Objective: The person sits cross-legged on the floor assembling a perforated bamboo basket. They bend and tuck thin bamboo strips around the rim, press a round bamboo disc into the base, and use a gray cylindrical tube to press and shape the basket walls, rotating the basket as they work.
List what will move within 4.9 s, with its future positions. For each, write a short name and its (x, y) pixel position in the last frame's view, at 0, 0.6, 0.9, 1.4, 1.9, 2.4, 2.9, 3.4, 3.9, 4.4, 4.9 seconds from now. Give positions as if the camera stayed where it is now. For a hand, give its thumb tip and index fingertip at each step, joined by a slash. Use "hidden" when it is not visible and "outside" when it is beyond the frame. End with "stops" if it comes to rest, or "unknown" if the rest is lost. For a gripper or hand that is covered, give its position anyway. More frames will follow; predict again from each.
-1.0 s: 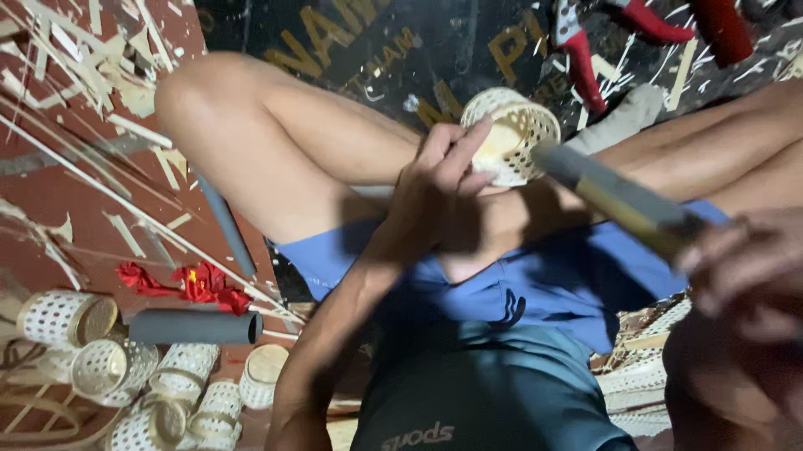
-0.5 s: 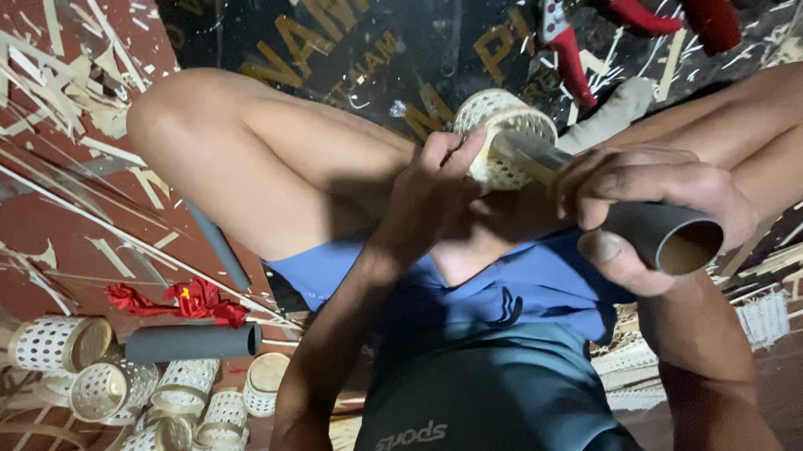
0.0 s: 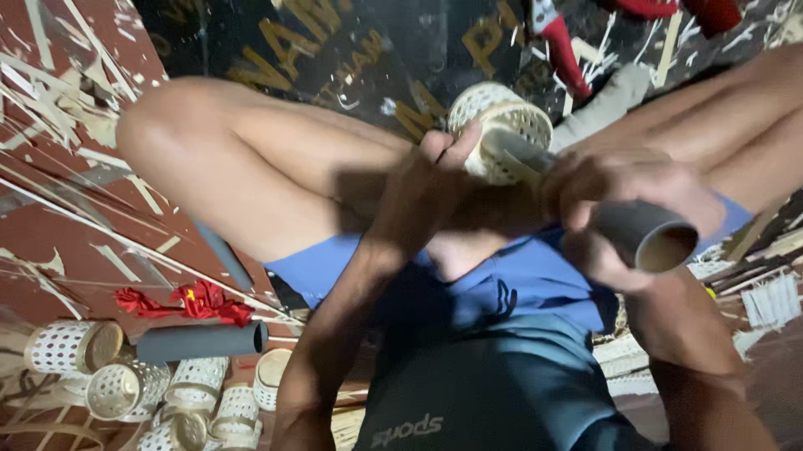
perforated bamboo basket: (499, 132) (499, 132) (503, 130) (515, 132) (521, 132) (416, 104) (385, 119) (411, 148) (414, 37) (414, 25) (416, 25)
long gray plastic tube: (585, 195) (697, 195) (749, 96) (597, 204) (646, 220) (692, 110) (736, 5) outside stops
left hand: (473, 181)/(474, 123) (475, 179)/(472, 121) (473, 153)/(476, 115) (480, 150)/(487, 129) (492, 147)/(496, 109) (391, 159)/(377, 92) (388, 133)/(394, 83) (394, 95)/(402, 55) (359, 73)/(356, 51) (375, 37)/(373, 24) (384, 59)/(363, 16)
right hand: (567, 246)/(575, 233) (677, 247)/(663, 229) (724, 227)/(702, 208) (643, 281)/(635, 269) (641, 249)/(641, 217) (615, 132)/(621, 113) (586, 50)/(588, 39) (608, 63)/(604, 59) (509, 124)/(505, 118) outside (450, 40)/(452, 8)

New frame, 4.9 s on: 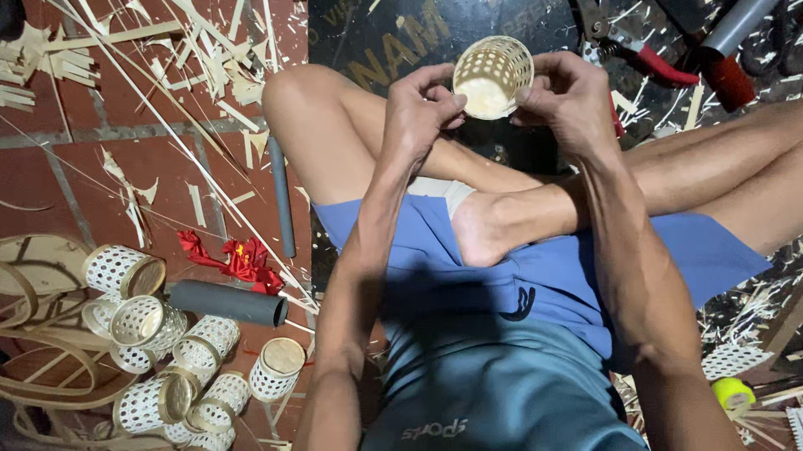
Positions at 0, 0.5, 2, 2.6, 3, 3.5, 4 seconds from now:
left hand: (463, 98)/(454, 69) (472, 106)/(457, 60) (483, 59)/(491, 36) (476, 61)/(491, 25) (479, 59)/(501, 37) (489, 52)/(486, 13) (491, 46)/(489, 41)
right hand: (518, 89)/(523, 70) (519, 89)/(523, 59) (509, 59)/(523, 45) (519, 57)/(520, 42) (518, 53)/(521, 41) (522, 45)/(533, 25) (529, 49)/(535, 27)

